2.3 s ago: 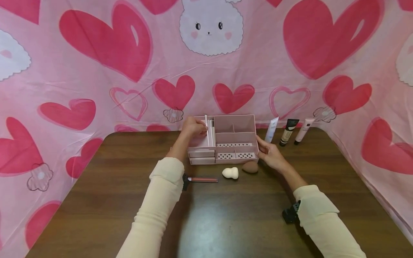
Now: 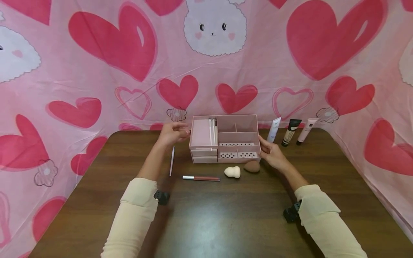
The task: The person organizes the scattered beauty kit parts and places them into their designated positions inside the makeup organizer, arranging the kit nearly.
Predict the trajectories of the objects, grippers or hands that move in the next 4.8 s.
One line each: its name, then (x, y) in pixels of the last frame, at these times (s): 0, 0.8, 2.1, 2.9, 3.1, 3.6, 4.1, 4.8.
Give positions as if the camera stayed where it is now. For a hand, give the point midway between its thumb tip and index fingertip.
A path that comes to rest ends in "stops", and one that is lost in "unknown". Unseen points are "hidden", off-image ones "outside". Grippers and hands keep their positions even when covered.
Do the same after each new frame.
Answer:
lavender makeup pencil: (172, 161) (172, 161) (170, 162) (171, 160) (172, 159) (173, 157) (175, 153) (183, 144)
left hand: (187, 129) (168, 151) (170, 160) (171, 154) (172, 152) (174, 152) (176, 149) (181, 139)

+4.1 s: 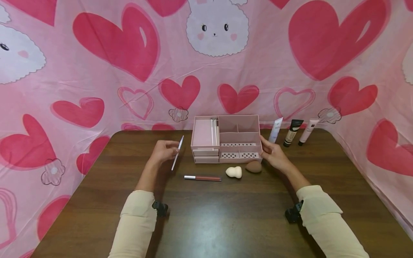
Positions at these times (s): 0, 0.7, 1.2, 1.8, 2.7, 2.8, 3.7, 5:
lavender makeup pencil: (177, 153) (184, 144) (186, 138) (192, 133) (201, 128) (202, 128) (207, 131) (210, 133)
left hand: (177, 148) (183, 138) (186, 131) (191, 127) (200, 123) (202, 122) (207, 127) (203, 128)

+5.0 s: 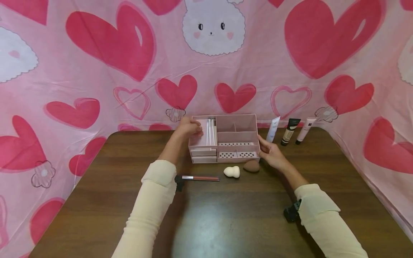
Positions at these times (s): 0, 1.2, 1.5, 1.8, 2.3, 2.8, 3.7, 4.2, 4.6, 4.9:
left hand: (201, 128) (192, 134) stops
right hand: (259, 144) (259, 144) (259, 144) (259, 144) (259, 144) (259, 142) (234, 158) (216, 170) (208, 175) (202, 179)

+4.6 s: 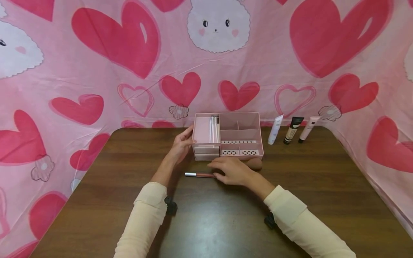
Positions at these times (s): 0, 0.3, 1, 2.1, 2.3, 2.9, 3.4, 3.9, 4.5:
lip gloss tube with silver cap: (203, 175) (203, 175) (203, 175) (204, 173) (206, 171) (216, 165) (226, 159) (236, 153) (241, 144)
right hand: (211, 172) (204, 176) (203, 178) (207, 175) (209, 173) (218, 168) (228, 162) (239, 156) (245, 147)

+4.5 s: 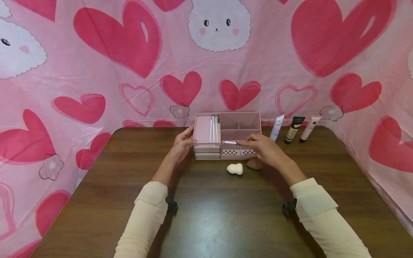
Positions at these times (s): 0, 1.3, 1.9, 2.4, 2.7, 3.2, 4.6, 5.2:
right hand: (245, 146) (239, 141) (239, 141) (240, 140) (241, 141) (240, 141) (241, 139) (239, 144)

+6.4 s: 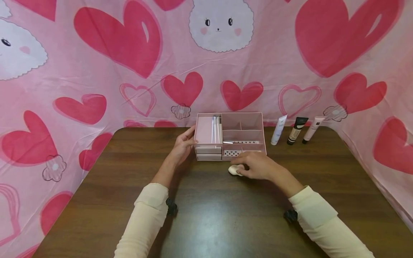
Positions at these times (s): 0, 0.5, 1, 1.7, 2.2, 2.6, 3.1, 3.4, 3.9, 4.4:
cream makeup sponge: (236, 170) (236, 170) (236, 169) (236, 169) (236, 168) (236, 161) (236, 153) (235, 150) (233, 149) (231, 150)
right hand: (235, 169) (235, 173) (236, 173) (235, 173) (235, 171) (235, 165) (236, 156) (234, 153) (233, 151) (231, 152)

